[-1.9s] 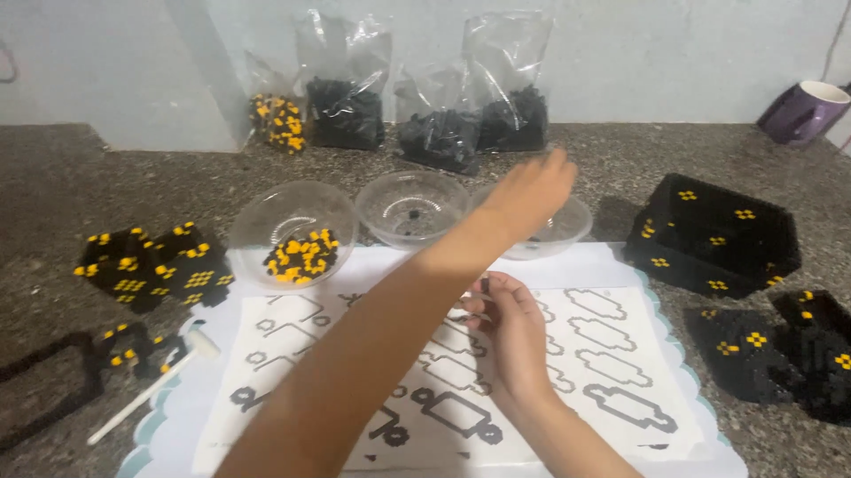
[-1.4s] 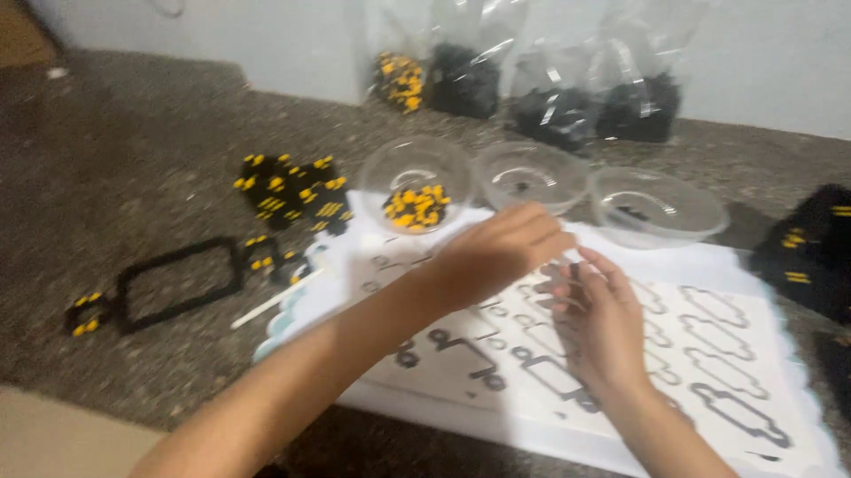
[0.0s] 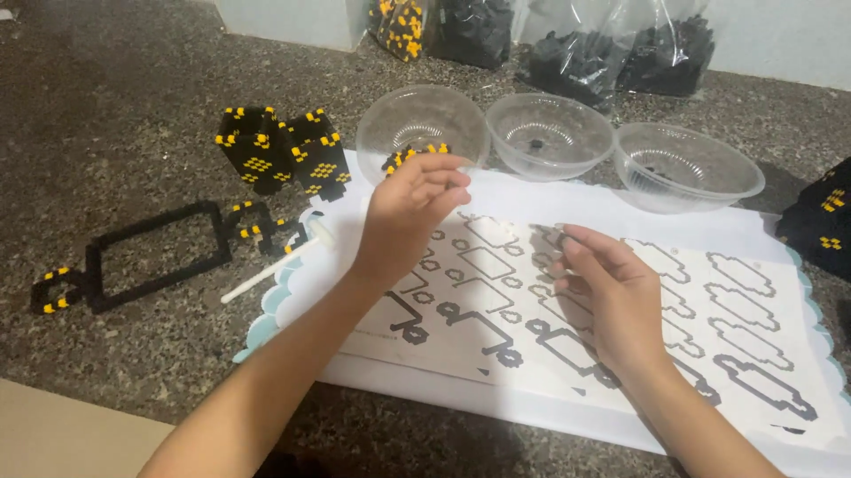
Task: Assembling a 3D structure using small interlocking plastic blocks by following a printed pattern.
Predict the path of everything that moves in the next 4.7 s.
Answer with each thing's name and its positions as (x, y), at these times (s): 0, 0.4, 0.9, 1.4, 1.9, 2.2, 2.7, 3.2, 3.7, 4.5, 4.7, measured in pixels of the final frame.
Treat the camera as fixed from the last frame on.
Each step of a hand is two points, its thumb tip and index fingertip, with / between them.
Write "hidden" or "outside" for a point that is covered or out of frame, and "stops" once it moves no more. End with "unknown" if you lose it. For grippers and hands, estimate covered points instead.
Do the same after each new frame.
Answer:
small black block strip assembly: (561, 240) (560, 238) (565, 236) (567, 238) (566, 238) (566, 238) (561, 242) (546, 248) (543, 247) (535, 258) (533, 257)
tiny black block: hidden (462, 194) (453, 181) (446, 177) (438, 173) (447, 165) (466, 190) (485, 214) (492, 219) (503, 236) (510, 238)
left hand: (465, 186)/(460, 165) (471, 200)/(471, 176) (462, 191)/(462, 173) (451, 173)/(459, 178) (430, 160)/(439, 152) (434, 164)/(443, 160) (447, 178)/(453, 169) (483, 216)/(484, 206) (482, 218)/(495, 204) (501, 235)/(504, 220) (505, 241)/(509, 230)
right hand: (569, 253)/(562, 236) (569, 252)/(562, 233) (575, 246)/(566, 228) (575, 244)/(564, 228) (575, 244)/(566, 232) (575, 245)/(568, 231) (570, 250)/(563, 236) (559, 257)/(550, 244) (553, 262)/(549, 240) (541, 271)/(541, 251) (541, 273)/(540, 251)

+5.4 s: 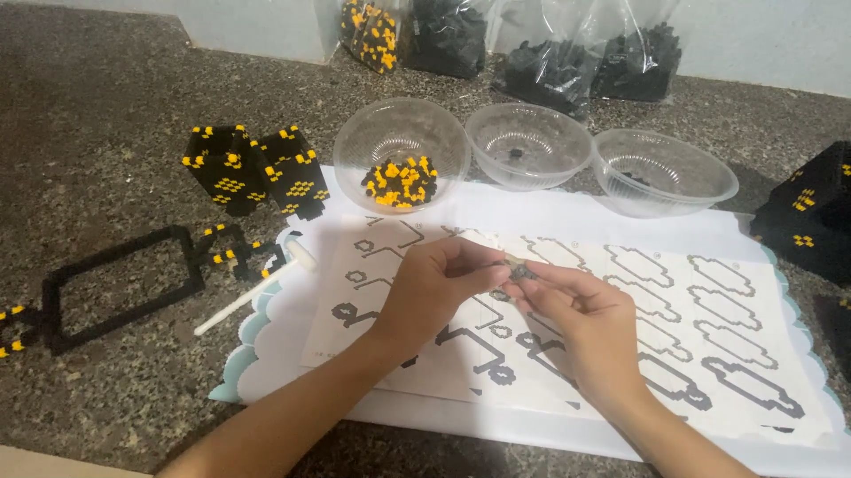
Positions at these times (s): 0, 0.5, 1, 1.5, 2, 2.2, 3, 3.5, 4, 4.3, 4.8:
left hand: (505, 272)/(504, 264) (502, 271)/(502, 264) (502, 271)/(502, 263) (505, 274)/(507, 262) (506, 272)/(504, 265) (507, 265)/(502, 255) (511, 271)/(506, 264) (510, 269)/(503, 263) (512, 270)/(504, 262) (512, 270)/(505, 263) (523, 270)/(519, 260)
right hand: (528, 289)/(525, 270) (525, 289)/(520, 266) (525, 290)/(522, 267) (530, 293)/(528, 267) (530, 291)/(529, 266) (527, 287)/(523, 264) (524, 288)/(519, 270) (530, 285)/(522, 267) (531, 287)/(523, 269) (532, 286)/(525, 268) (541, 277)/(538, 261)

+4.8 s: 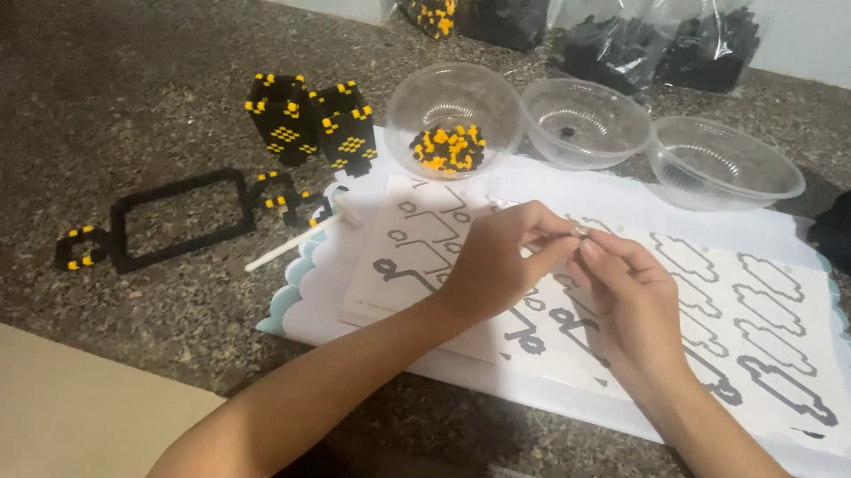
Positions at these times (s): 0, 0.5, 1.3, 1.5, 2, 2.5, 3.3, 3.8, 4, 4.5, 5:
small white mallet: (299, 238) (299, 238) (299, 238) (325, 225) (335, 235) (498, 293) (494, 277) (506, 284) (499, 267) (503, 292) (499, 283)
small black block strip assembly: (582, 240) (560, 261) (527, 292) (526, 290) (521, 279) (518, 284) (520, 285) (526, 288) stops
left hand: (573, 242)/(570, 232) (574, 241)/(565, 243) (351, 263)/(337, 225) (313, 254)/(309, 221) (329, 272)/(332, 238) (466, 333)/(499, 288) (455, 326)/(501, 275) (464, 330)/(500, 279) (468, 330)/(505, 279) (457, 333)/(493, 277) (466, 334)/(500, 275)
right hand: (588, 253)/(585, 238) (585, 244)/(575, 226) (540, 284)/(532, 272) (545, 291)/(535, 280) (536, 294)/(533, 267) (538, 295)/(534, 268) (541, 294)/(538, 263) stops

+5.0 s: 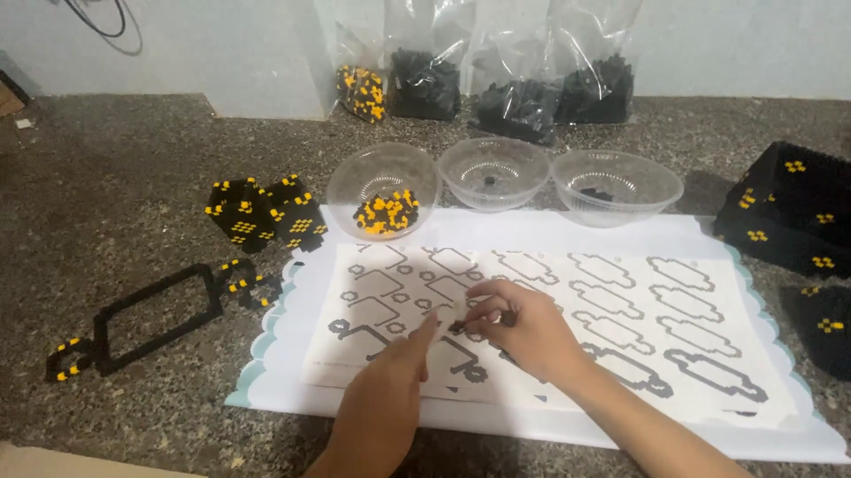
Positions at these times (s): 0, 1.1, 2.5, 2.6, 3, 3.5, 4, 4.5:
small white mallet: (439, 323) (449, 323) (322, 350) (322, 350) (322, 350) (322, 350) (322, 350) hidden
small black block strip assembly: (457, 327) (463, 328) (482, 275) (494, 268) (495, 276) (489, 277) (488, 276) (420, 205)
left hand: (411, 375)/(434, 316) (410, 379)/(435, 327) (471, 293)/(480, 254) (481, 277)/(482, 265) (488, 294)/(481, 273) (481, 286)/(461, 304) (480, 285)/(480, 291) (413, 222)/(421, 220)
right hand: (475, 326)/(467, 299) (472, 326)/(465, 299) (510, 281)/(510, 243) (517, 274)/(519, 239) (493, 282)/(495, 263) (492, 284)/(497, 265) (499, 281)/(497, 266) (504, 271)/(498, 249)

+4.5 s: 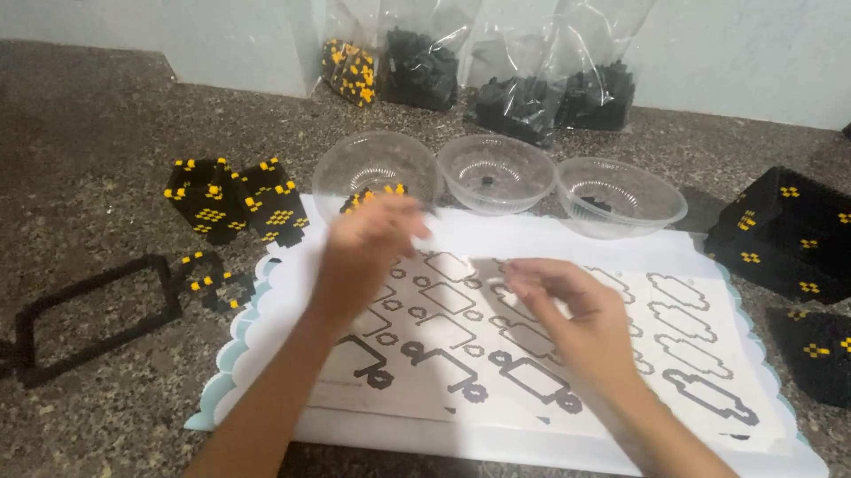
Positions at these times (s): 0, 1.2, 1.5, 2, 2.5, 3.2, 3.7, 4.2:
small black block strip assembly: (428, 210) (383, 200) (386, 198) (388, 199) (388, 200) (392, 202) (399, 197) (366, 174)
clear round plastic bowl: (496, 174) (496, 174) (496, 174) (493, 179) (493, 179) (495, 179) (492, 180) (498, 192)
tiny black block: (487, 182) (474, 197) (480, 192) (483, 188) (475, 195) (479, 207) (487, 220) (496, 234)
left hand: (419, 229)/(428, 226) (378, 202)/(389, 203) (381, 202)/(390, 202) (384, 202)/(394, 204) (388, 204)/(397, 207) (389, 205)/(398, 208) (392, 206)/(401, 207) (359, 191)/(367, 187)
right hand: (516, 289)/(510, 264) (479, 200)/(476, 191) (486, 195)/(482, 182) (485, 191)/(481, 181) (482, 190)/(478, 181) (484, 211)/(473, 201) (476, 213)/(464, 211) (485, 212)/(480, 216)

